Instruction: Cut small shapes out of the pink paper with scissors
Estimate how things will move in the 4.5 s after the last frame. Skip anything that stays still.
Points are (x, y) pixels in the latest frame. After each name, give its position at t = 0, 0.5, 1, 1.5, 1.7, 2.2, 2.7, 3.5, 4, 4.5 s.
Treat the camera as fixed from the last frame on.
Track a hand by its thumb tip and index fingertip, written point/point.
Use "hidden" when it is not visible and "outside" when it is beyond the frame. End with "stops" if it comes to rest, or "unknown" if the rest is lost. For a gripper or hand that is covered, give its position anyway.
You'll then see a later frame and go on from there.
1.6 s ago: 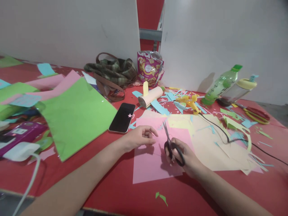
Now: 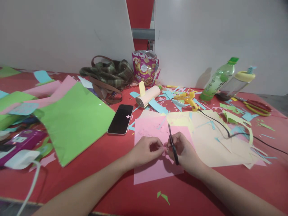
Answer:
black-handled scissors: (172, 145) (177, 139) (175, 140) (171, 146) (169, 148) (172, 139) (175, 144) stops
small pink paper piece: (165, 148) (165, 145) (165, 147) (164, 151) (164, 152) (158, 136) (168, 120) (171, 125) stops
left hand: (151, 150)/(149, 156) (151, 146)/(148, 153) (151, 147)/(148, 154) (149, 153)/(144, 162) (146, 157)/(141, 165) (143, 136)/(137, 145) (152, 120)/(147, 129) (154, 127)/(151, 137) (154, 127)/(149, 137) (154, 127)/(149, 138)
right hand: (150, 153)/(160, 146) (153, 146)/(164, 141) (151, 150)/(162, 143) (150, 158)/(158, 146) (151, 161)/(156, 149) (156, 145)/(160, 142) (172, 162)/(159, 148) (168, 159)/(161, 147) (169, 159)/(162, 149) (170, 160)/(162, 149)

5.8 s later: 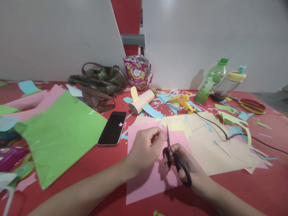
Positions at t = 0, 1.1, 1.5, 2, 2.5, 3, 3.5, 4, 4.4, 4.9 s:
black-handled scissors: (171, 151) (172, 150) (184, 142) (186, 141) (174, 147) (173, 150) stops
small pink paper piece: (164, 130) (163, 130) (174, 147) (175, 148) (162, 129) (164, 131) (164, 131) (165, 135) (166, 136) (168, 137)
left hand: (147, 134)/(143, 146) (148, 133)/(143, 145) (154, 150)/(148, 159) (156, 151)/(152, 162) (147, 130)/(142, 141) (148, 134)/(144, 144) (149, 133)/(145, 144) (150, 137)/(144, 148) (151, 137)/(144, 148) (154, 137)/(147, 148)
right hand: (164, 171)/(159, 159) (162, 166)/(160, 155) (160, 150)/(171, 146) (161, 148)/(173, 145) (161, 161)/(163, 152) (165, 168)/(161, 157) (165, 169)/(160, 158) (170, 172)/(160, 161) (169, 169)/(159, 161) (166, 163)/(160, 161)

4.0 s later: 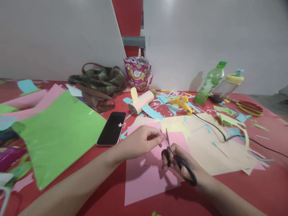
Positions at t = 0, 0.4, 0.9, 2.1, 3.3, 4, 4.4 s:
black-handled scissors: (172, 154) (173, 154) (173, 152) (173, 151) (181, 144) (184, 142) (181, 143)
small pink paper piece: (164, 136) (165, 137) (167, 137) (168, 141) (171, 149) (172, 149) (170, 147)
left hand: (150, 138)/(143, 149) (151, 138)/(143, 149) (153, 137)/(147, 149) (155, 139)/(149, 153) (153, 154)/(149, 162) (155, 147)/(150, 156) (154, 147)/(147, 157)
right hand: (169, 173)/(159, 161) (168, 169)/(158, 162) (165, 164)/(159, 162) (160, 160)/(159, 159) (156, 154)/(167, 151) (159, 150)/(169, 148) (157, 151)/(168, 149)

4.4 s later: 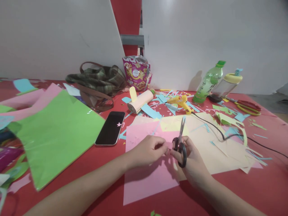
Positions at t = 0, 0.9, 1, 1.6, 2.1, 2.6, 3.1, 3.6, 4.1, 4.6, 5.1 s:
black-handled scissors: (180, 142) (170, 153) (170, 153) (170, 153) (170, 153) (170, 153) (170, 153) (170, 153) (169, 153) (169, 153) (171, 153)
small pink paper piece: (169, 146) (162, 135) (162, 135) (162, 135) (162, 135) (162, 135) (162, 136) (161, 136) (162, 136) (162, 137) (164, 138)
left hand: (153, 146)/(146, 156) (147, 137)/(142, 147) (146, 137)/(142, 148) (146, 137)/(141, 147) (147, 137)/(141, 148) (147, 137)/(142, 148) (146, 139)/(140, 148) (146, 137)/(139, 148) (147, 139)/(140, 148) (148, 139)/(140, 150) (149, 140)/(146, 153)
right hand: (156, 151)/(166, 148) (163, 171)/(155, 156) (165, 173)/(155, 157) (166, 171)/(155, 158) (168, 171)/(154, 157) (170, 172)/(156, 159) (166, 168)/(156, 161) (164, 166)/(157, 161) (163, 169)/(158, 162) (160, 167)/(158, 161) (163, 165)/(158, 161)

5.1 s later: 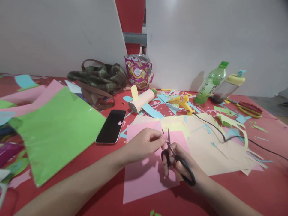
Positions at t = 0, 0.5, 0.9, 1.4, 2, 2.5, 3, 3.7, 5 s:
black-handled scissors: (173, 153) (173, 153) (173, 153) (173, 154) (173, 156) (174, 154) (173, 156) (172, 155) (185, 146)
small pink paper piece: (166, 138) (167, 139) (167, 139) (167, 140) (168, 143) (168, 141) (168, 142) (168, 142) (170, 152)
left hand: (151, 140)/(147, 152) (153, 139)/(150, 153) (154, 139)/(150, 154) (155, 141)/(154, 157) (155, 142)/(153, 159) (154, 141)/(153, 157) (153, 142)/(153, 158) (154, 142)/(152, 159) (156, 154)/(147, 163)
right hand: (165, 165)/(159, 161) (163, 162)/(158, 159) (164, 163)/(159, 161) (163, 163)/(156, 162) (161, 164)/(154, 164) (162, 161)/(157, 164) (162, 162)/(155, 165) (157, 162)/(155, 163) (157, 151)/(167, 148)

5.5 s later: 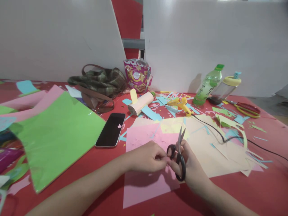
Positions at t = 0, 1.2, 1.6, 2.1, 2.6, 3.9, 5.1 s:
black-handled scissors: (179, 152) (182, 149) (182, 149) (184, 148) (177, 147) (176, 144) (174, 144)
small pink paper piece: (168, 160) (170, 153) (170, 153) (171, 151) (167, 135) (170, 127) (169, 127)
left hand: (151, 162)/(144, 171) (155, 154)/(151, 165) (153, 153)/(149, 162) (156, 152)/(155, 161) (151, 136)/(148, 145) (154, 128)/(154, 138) (153, 129)/(152, 139)
right hand: (151, 163)/(161, 155) (155, 154)/(167, 151) (155, 154)/(167, 150) (157, 152)/(168, 148) (155, 154)/(164, 150) (168, 153)/(161, 156) (164, 153)/(162, 153)

